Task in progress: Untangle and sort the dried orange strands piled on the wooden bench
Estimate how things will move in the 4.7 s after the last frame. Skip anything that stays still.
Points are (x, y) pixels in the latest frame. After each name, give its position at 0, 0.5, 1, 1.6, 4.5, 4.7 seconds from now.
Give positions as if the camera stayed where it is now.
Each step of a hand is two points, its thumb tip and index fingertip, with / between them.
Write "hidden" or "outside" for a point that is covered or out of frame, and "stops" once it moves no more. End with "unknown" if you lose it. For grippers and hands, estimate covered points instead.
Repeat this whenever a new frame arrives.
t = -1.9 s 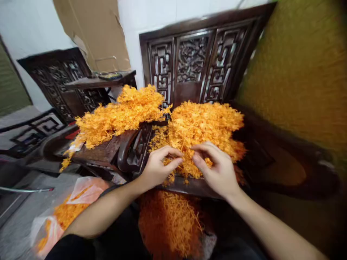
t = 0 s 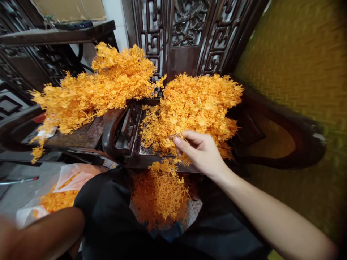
orange branching sprig: (167, 168) (180, 180) (194, 174) (219, 178) (186, 166) (182, 160)
right hand: (172, 139)/(180, 151) (161, 161)/(166, 168) (183, 156)/(198, 168) (206, 162)/(216, 176) (181, 144)/(188, 156) (180, 141)/(184, 150)

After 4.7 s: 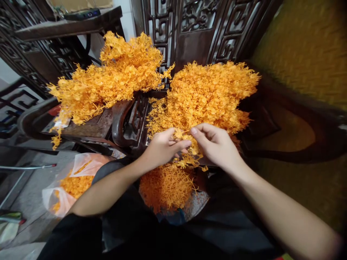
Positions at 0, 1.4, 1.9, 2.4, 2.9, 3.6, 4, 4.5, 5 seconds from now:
orange branching sprig: (188, 149) (223, 129) (198, 152) (216, 138) (204, 143) (182, 142) (180, 141) (186, 149) (186, 156)
left hand: (190, 141)/(186, 135) (173, 114)/(168, 124) (181, 110)/(179, 121) (175, 122)/(168, 126) (202, 133)/(193, 124) (192, 142)/(188, 131) (187, 134)/(183, 132) (189, 140)/(186, 129) (184, 131)/(183, 133)
right hand: (187, 130)/(191, 140) (232, 102)/(230, 118) (205, 124)/(202, 124) (235, 103)/(242, 108) (210, 114)/(213, 103) (186, 125)/(186, 116) (193, 115)/(192, 119) (183, 136)/(188, 136) (180, 138)/(197, 147)

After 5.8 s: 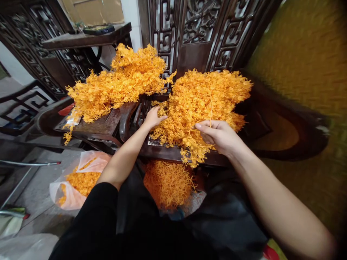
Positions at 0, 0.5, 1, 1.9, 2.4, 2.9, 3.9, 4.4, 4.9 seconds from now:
orange branching sprig: (197, 146) (198, 143) (198, 140) (204, 136) (201, 136) (196, 136) (202, 129) (191, 137) (190, 134)
left hand: (167, 117)/(163, 110) (209, 184)/(199, 178) outside (164, 108)/(166, 99) unknown

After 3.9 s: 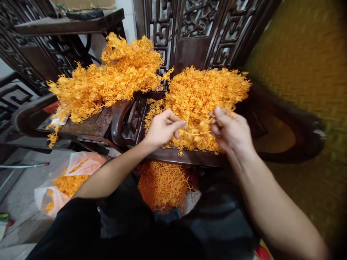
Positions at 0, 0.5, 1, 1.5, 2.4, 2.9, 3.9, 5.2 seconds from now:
orange branching sprig: (200, 131) (188, 140) (187, 136) (201, 139) (177, 139) (170, 146) (191, 132) (187, 138)
left hand: (185, 121)/(176, 123) (168, 113)/(166, 111) (180, 132)/(179, 129) (162, 108)/(160, 103) (176, 136)/(176, 139) (174, 139)/(173, 144) (157, 122)/(159, 123) (175, 129)/(179, 132)
right hand: (215, 105)/(214, 114) (195, 120)/(195, 124) (203, 111)/(208, 117) (204, 110)/(217, 120) (198, 119)/(201, 124) (183, 145)/(184, 138) (199, 116)/(201, 123) (187, 118)/(190, 119)

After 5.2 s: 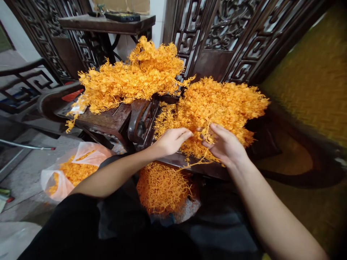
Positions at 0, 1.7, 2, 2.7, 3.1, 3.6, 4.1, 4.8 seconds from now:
orange branching sprig: (203, 144) (215, 138) (200, 143) (196, 144) (198, 139) (199, 144) (217, 133) (201, 160)
left hand: (192, 134)/(194, 137) (176, 117)/(176, 117) unknown
right hand: (208, 125)/(209, 127) (215, 125)/(218, 133) (210, 126)/(207, 127) (194, 136)/(193, 131) (190, 137)/(194, 130) (193, 143)/(192, 140) (224, 133)/(225, 135) (199, 155)/(198, 165)

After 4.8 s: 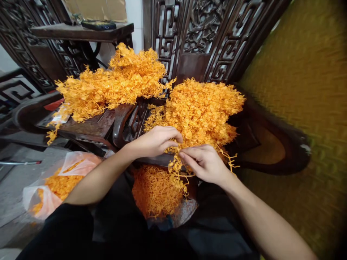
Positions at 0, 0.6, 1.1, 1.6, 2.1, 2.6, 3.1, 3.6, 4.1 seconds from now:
orange branching sprig: (183, 160) (184, 193) (187, 153) (180, 148) (194, 143) (199, 158) (199, 143) (191, 136) (215, 141)
right hand: (181, 156)/(182, 166) (174, 181)/(176, 184) (186, 146)/(186, 148) (181, 148)/(184, 151) (192, 138)/(197, 145) (195, 140)/(201, 149) (191, 128)/(194, 136) (189, 127)/(190, 134) (210, 123)/(206, 128)

